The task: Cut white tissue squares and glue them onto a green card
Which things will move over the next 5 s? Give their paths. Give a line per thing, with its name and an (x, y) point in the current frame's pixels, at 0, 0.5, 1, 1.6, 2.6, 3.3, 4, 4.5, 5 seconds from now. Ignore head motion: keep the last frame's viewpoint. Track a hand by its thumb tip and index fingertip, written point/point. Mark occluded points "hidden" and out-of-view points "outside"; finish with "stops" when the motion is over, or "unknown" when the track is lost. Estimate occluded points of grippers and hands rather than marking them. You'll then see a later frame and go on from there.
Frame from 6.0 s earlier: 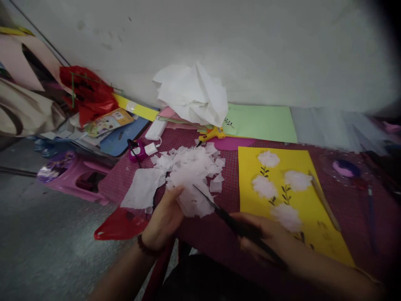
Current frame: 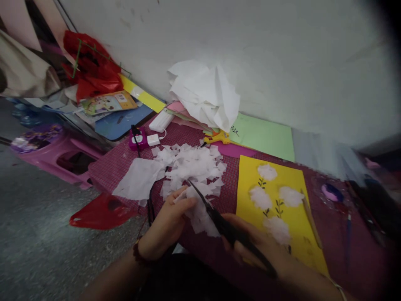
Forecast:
black-handled scissors: hidden hidden (235, 232) (236, 236) hidden hidden (231, 232) (228, 226) (240, 222)
white tissue piece: (200, 214) (193, 198) (193, 196) (197, 197) (205, 202) (198, 207) (196, 203) (196, 204) (188, 202)
left hand: (200, 200)/(200, 196) (188, 190)/(188, 182) (190, 189)/(189, 179) (198, 197)/(195, 182) (216, 217)/(209, 191) (198, 193)/(196, 196) (194, 193)/(191, 195) (200, 198)/(197, 199) (195, 195)/(196, 193)

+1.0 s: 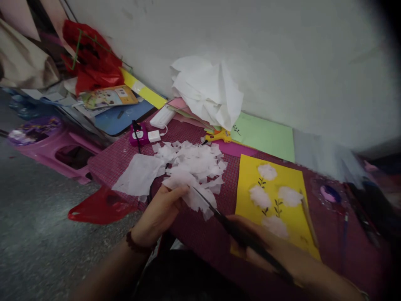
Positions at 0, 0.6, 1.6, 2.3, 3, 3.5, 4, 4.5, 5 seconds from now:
black-handled scissors: (234, 229) (235, 232) hidden hidden (230, 228) (227, 223) (240, 220) (223, 200) (218, 185)
white tissue piece: (193, 192) (197, 194) (206, 199) (198, 203) (196, 200) (196, 200) (188, 198) (177, 190) (180, 166)
left hand: (191, 186)/(189, 176) (198, 194)/(195, 178) (216, 214)/(210, 188) (198, 190)/(196, 193) (194, 190)/(191, 192) (201, 195)/(197, 196) (196, 192)/(196, 190) (185, 188)/(192, 186) (185, 174)/(183, 178)
right hand: (237, 249)/(220, 224) (233, 256)/(219, 228) unknown

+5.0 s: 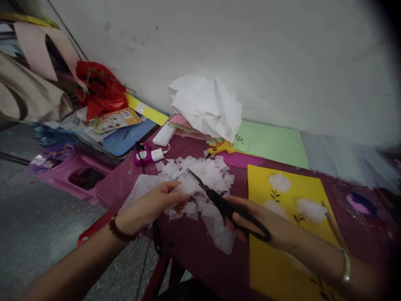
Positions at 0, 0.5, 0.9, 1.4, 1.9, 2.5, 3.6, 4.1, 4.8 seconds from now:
black-handled scissors: (226, 207) (226, 208) (226, 208) (227, 208) (223, 204) (253, 214) (296, 263) (300, 269) (243, 253)
white tissue piece: (184, 188) (184, 183) (188, 182) (184, 176) (188, 181) hidden hidden hidden hidden
white tissue strip: (212, 219) (212, 219) (212, 219) (212, 219) (212, 219) (212, 219) (212, 219) (235, 215) (190, 226)
left hand: (189, 197)/(188, 201) (192, 185)/(188, 195) (197, 190)/(192, 194) (185, 175)/(178, 177) (193, 181)/(187, 182) (188, 187)/(190, 180) (221, 211)/(214, 218) (222, 204)/(210, 209) (189, 232)/(178, 236)

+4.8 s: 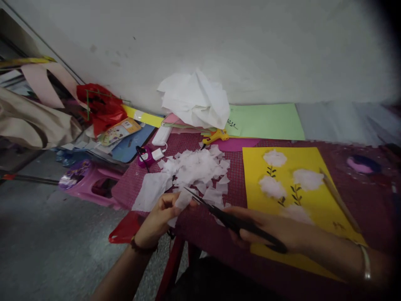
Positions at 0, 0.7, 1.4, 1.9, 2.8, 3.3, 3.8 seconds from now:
black-handled scissors: (232, 221) (216, 200) (224, 196) (218, 187) (214, 185) (218, 184) (214, 185)
white tissue strip: (181, 203) (178, 189) (180, 177) (183, 176) (183, 173) (181, 168) (186, 170)
left hand: (185, 210)/(178, 216) (176, 194)/(176, 194) (181, 177)/(184, 179) (183, 170)/(184, 177) (188, 167)/(185, 172) (179, 166)/(175, 168) (185, 167)/(181, 171)
right hand: (235, 244)/(220, 228) (213, 209)/(207, 207) (221, 207)/(212, 197) (214, 196)/(211, 192) (210, 192)/(208, 191) (218, 189)/(216, 196) (210, 197)/(208, 192)

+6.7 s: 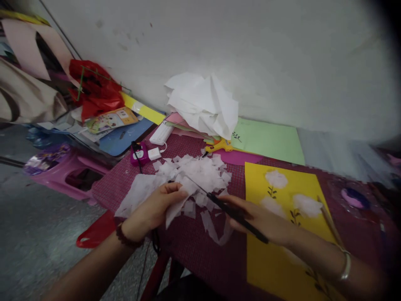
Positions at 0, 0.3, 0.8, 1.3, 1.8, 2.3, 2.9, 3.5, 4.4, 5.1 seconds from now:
black-handled scissors: (227, 209) (233, 211) (229, 214) (226, 204) (228, 207) (225, 203) (228, 209) (219, 198) (275, 230) (233, 210)
wide white tissue strip: (179, 203) (179, 198) (182, 201) (182, 196) (182, 185) (187, 186) (183, 182) (185, 176) hidden hidden
thin white tissue strip: (216, 232) (216, 232) (216, 232) (216, 232) (216, 232) (216, 232) (216, 232) (216, 232) (198, 197) (191, 197)
left hand: (190, 193)/(185, 195) (189, 183)/(184, 185) (195, 189)/(187, 186) (194, 188)/(190, 192) (189, 182)/(183, 190) (196, 186)/(190, 191) (185, 180)/(178, 185) (188, 176)/(185, 180) (209, 195)/(203, 196) (191, 183)/(187, 193)
right hand: (224, 225)/(213, 204) (235, 230)/(219, 207) (229, 234)/(213, 208) (223, 216)/(213, 205) (227, 220)/(214, 205) (221, 216)/(211, 204) (224, 225)/(213, 207) (220, 207)/(218, 209) (290, 251)/(252, 219) (237, 224)/(221, 213)

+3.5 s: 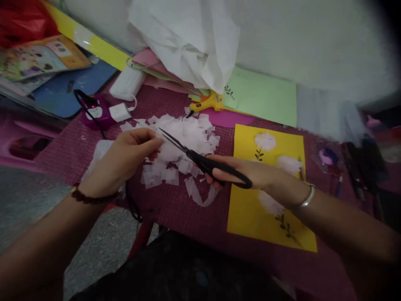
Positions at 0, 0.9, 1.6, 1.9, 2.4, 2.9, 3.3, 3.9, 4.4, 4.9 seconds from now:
black-handled scissors: (206, 164) (263, 192) (220, 176) (221, 176) (223, 172) (221, 179) (214, 177) (220, 176) (213, 174) (247, 170)
thin white tissue strip: (200, 195) (185, 165) (171, 164) (170, 166) (169, 172) (166, 154) (168, 156) (162, 149) (169, 154) hidden
left hand: (165, 140)/(163, 145) (193, 161)/(186, 162) (169, 147)/(165, 160) (175, 157)/(171, 163) (176, 158)/(173, 167) (171, 156)/(167, 161) (174, 159)/(171, 164) (161, 151)/(154, 160) (173, 154)/(165, 163) (143, 124)/(149, 132)
right hand: (206, 174)/(203, 176) (278, 212)/(239, 182) (225, 191)/(206, 178) (221, 195)/(204, 177) (221, 185)/(211, 172) (231, 195)/(209, 186) (219, 191)/(200, 178) (223, 188)/(209, 183) (207, 189)/(198, 176) (273, 177)/(230, 178)

